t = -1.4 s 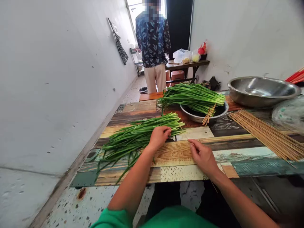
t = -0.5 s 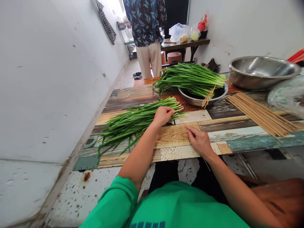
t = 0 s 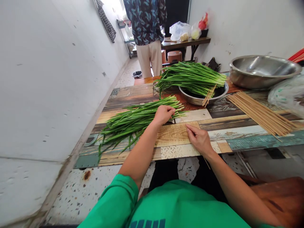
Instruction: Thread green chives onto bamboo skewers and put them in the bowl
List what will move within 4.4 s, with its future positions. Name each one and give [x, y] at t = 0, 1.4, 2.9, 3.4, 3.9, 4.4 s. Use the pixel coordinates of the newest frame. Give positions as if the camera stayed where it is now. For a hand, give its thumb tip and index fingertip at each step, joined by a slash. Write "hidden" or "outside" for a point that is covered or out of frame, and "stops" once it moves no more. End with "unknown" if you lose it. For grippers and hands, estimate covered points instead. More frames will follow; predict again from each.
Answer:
left hand: [175, 110]/[175, 115] [177, 111]/[177, 113] [177, 111]/[181, 110] [177, 111]/[181, 110] [182, 119]/[186, 119] [173, 114]/[173, 114]

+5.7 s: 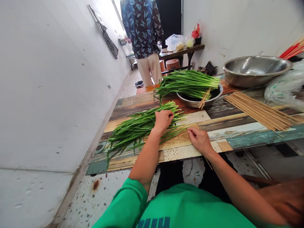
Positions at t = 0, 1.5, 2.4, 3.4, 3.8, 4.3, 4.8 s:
left hand: [173, 116]/[174, 117] [176, 115]/[177, 116] [182, 123]/[184, 124] [171, 117]/[172, 120] [169, 118]/[169, 121] [174, 115]/[175, 117] [175, 116]/[176, 118]

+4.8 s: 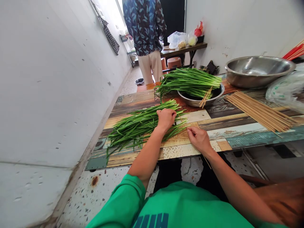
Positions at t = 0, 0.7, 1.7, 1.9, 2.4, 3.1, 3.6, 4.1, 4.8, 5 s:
green chive stalk: hidden hidden hidden hidden hidden hidden hidden [149, 121] [150, 115] [153, 111]
left hand: [175, 114]/[176, 116] [176, 115]/[177, 117] [176, 115]/[177, 116] [176, 115]/[177, 116] [177, 116]/[179, 117] [179, 119]/[179, 118] [177, 116]/[178, 117] [177, 114]/[179, 114] [176, 108]/[177, 109] [178, 107]/[181, 105]

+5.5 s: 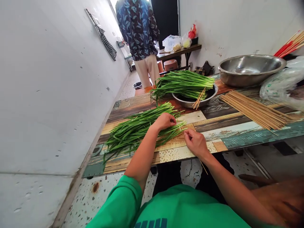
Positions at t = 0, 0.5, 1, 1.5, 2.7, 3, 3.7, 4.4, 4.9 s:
left hand: [174, 124]/[176, 125] [173, 117]/[175, 118] stops

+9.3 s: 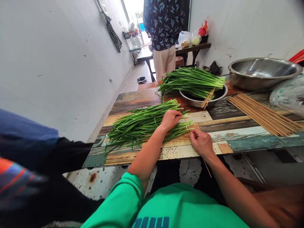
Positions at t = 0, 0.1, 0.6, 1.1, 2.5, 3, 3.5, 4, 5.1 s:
left hand: [181, 117]/[183, 117] [182, 118]/[184, 118] [180, 119]/[180, 117] [182, 115]/[183, 116] [182, 118]/[185, 119] [174, 116]/[173, 117] [180, 115]/[184, 115] [180, 116]/[184, 116] [181, 116]/[181, 116]

